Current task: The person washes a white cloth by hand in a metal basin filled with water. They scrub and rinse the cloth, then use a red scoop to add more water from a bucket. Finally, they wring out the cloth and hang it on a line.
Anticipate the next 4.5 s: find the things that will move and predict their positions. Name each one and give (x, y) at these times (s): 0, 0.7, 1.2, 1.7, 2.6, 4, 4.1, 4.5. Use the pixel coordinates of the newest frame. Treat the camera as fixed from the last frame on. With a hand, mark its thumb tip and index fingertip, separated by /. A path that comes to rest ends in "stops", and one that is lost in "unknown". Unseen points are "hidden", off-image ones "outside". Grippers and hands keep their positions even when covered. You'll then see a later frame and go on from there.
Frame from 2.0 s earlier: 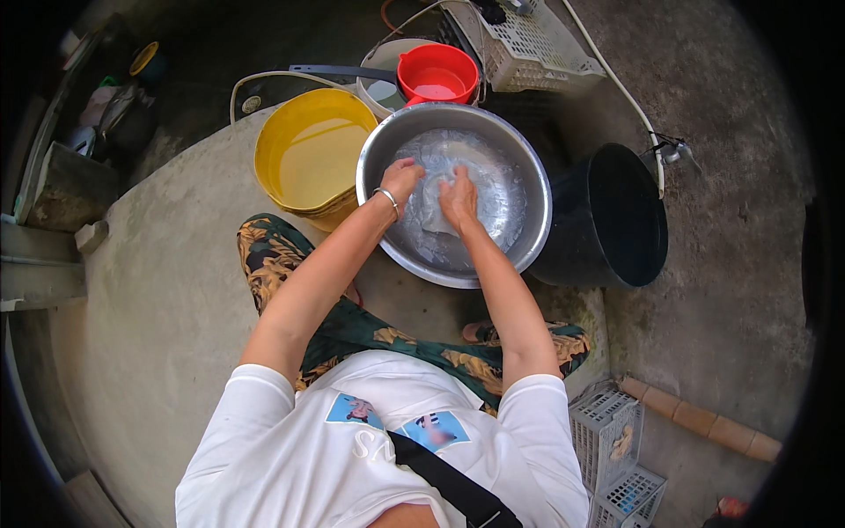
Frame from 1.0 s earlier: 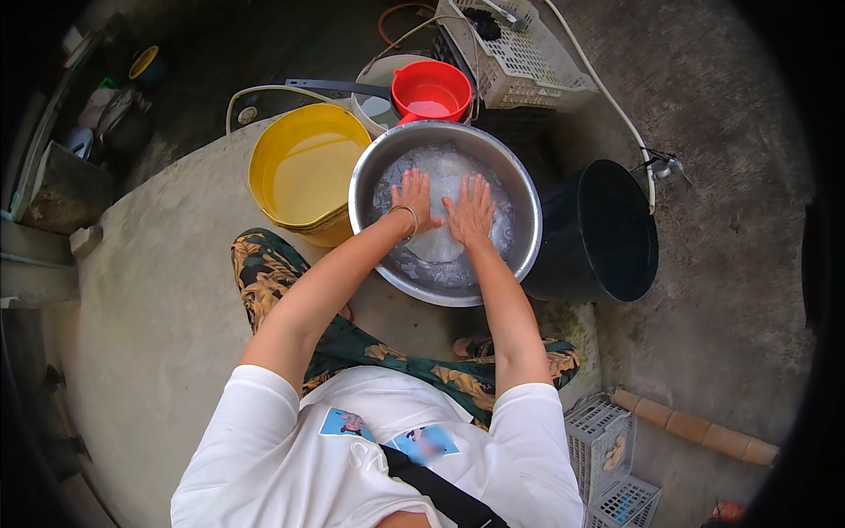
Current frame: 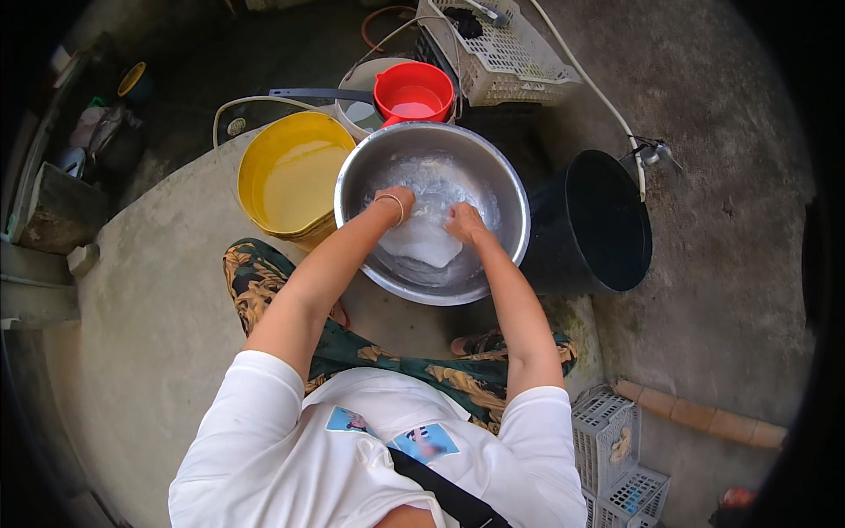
white cloth: (425, 235) (443, 189) (445, 196) (425, 216) (454, 220) (408, 215) (412, 213) (420, 214)
left hand: (404, 209)/(412, 204) (413, 204)/(417, 194) (421, 231)/(421, 221) (415, 216)/(423, 207) (404, 179)/(406, 174) (390, 193)/(378, 187) (391, 195)/(382, 191) (404, 197)/(434, 222)
right hand: (448, 225)/(452, 215) (466, 208)/(471, 203) (457, 225)/(453, 220) (412, 230)/(417, 221) (456, 192)/(461, 186) (436, 210)/(439, 207) (439, 208)/(445, 205) (423, 186)/(431, 200)

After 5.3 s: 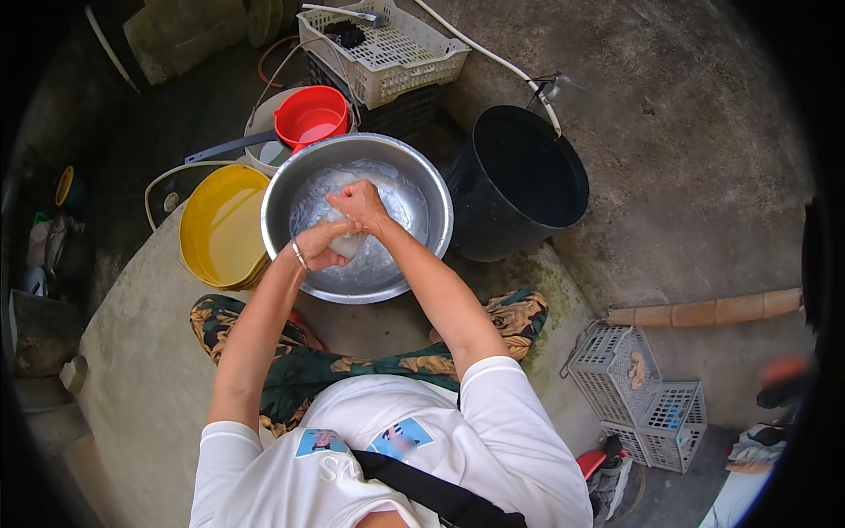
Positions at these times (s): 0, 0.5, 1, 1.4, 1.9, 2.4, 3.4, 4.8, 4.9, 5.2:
white cloth: (346, 235) (343, 219) (349, 224) (349, 221) (372, 215) (365, 232) (373, 230) (351, 208) (351, 207) (346, 194)
left hand: (357, 220)/(360, 225) (337, 213)/(357, 207) (361, 233)/(361, 235) (357, 222)/(365, 234) (379, 220)/(386, 228) (384, 242)/(376, 242) (391, 244)/(375, 245) (365, 226)/(352, 211) (367, 224)/(355, 211) (325, 186)/(339, 182)
right hand: (330, 196)/(348, 209) (373, 180)/(328, 181) (333, 204)/(324, 175) (359, 169)/(339, 175) (354, 147)/(331, 159) (352, 188)/(348, 199) (352, 169)/(336, 175) (355, 199)/(358, 196) (357, 200)/(358, 198) (375, 194)/(372, 184)

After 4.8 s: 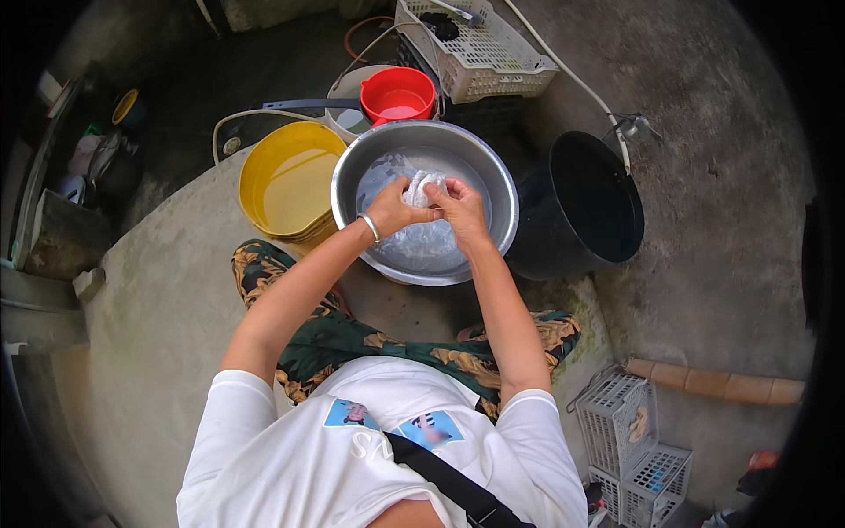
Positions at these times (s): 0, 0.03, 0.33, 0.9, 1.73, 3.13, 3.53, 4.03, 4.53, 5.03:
white cloth: (424, 190) (424, 189) (425, 175) (438, 189) (418, 204) (376, 157) (198, 182) (48, 369) (67, 449) (73, 467)
left hand: (434, 210)/(422, 194) (437, 209)/(425, 195) (407, 162)/(420, 162) (423, 153)/(435, 159) (395, 184)/(410, 169) (320, 136)/(343, 147) (183, 219)/(195, 219) (45, 353)/(47, 328) unknown
right hand: (432, 182)/(433, 180) (434, 184)/(432, 182) (454, 181)/(451, 172) (471, 180)/(466, 171) (465, 226)/(464, 200) (433, 143)/(432, 147) (197, 126)/(198, 130) (46, 385)/(47, 384) (57, 424)/(66, 422) (58, 450)/(62, 455)

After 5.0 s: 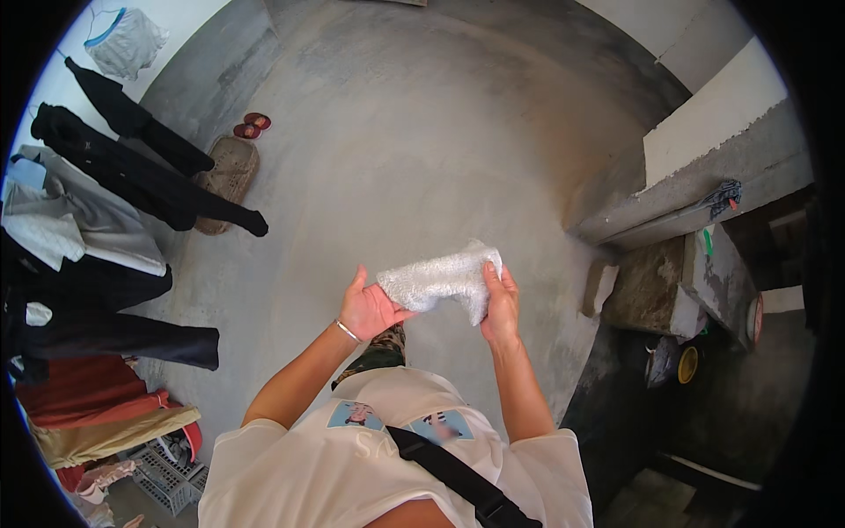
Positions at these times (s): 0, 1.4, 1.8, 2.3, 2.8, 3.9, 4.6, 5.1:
white cloth: (442, 279) (601, 59) (627, 60) (656, 72) (707, 114) (754, 188) stops
left hand: (368, 262)/(414, 270) (595, 40)/(595, 46) (626, 45)/(625, 48) (646, 59)/(648, 62) (698, 108)/(701, 113) (760, 194)/(759, 195) (758, 187)/(756, 186) (754, 184)/(752, 182)
right hand: (490, 263)/(479, 262) (624, 76)/(621, 77) (641, 81)/(638, 82) (671, 85)/(668, 87) (717, 119)/(716, 122) (760, 195)/(759, 199) unknown

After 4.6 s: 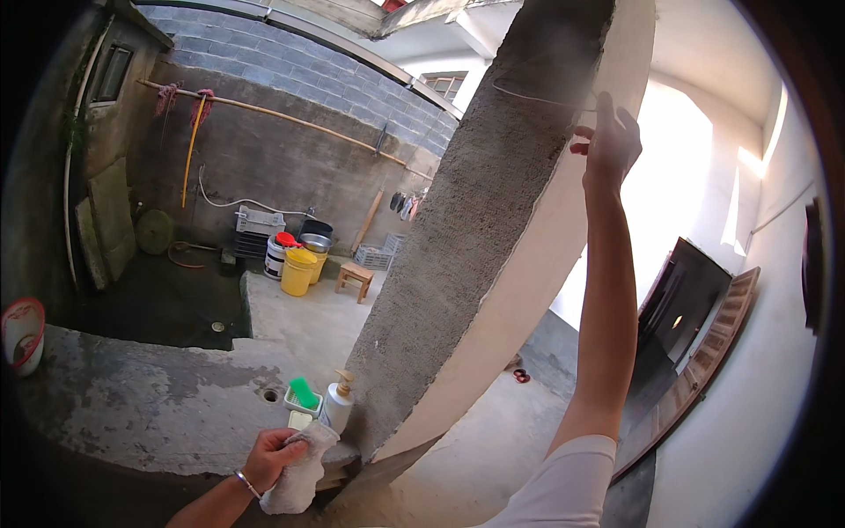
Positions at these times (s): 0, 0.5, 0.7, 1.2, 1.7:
left hand: (302, 445)/(309, 445) (310, 458)/(316, 461) stops
right hand: (603, 92)/(615, 108) (593, 91)/(578, 105) (599, 96)/(581, 98) (599, 92)/(583, 95) (599, 118)/(583, 118)

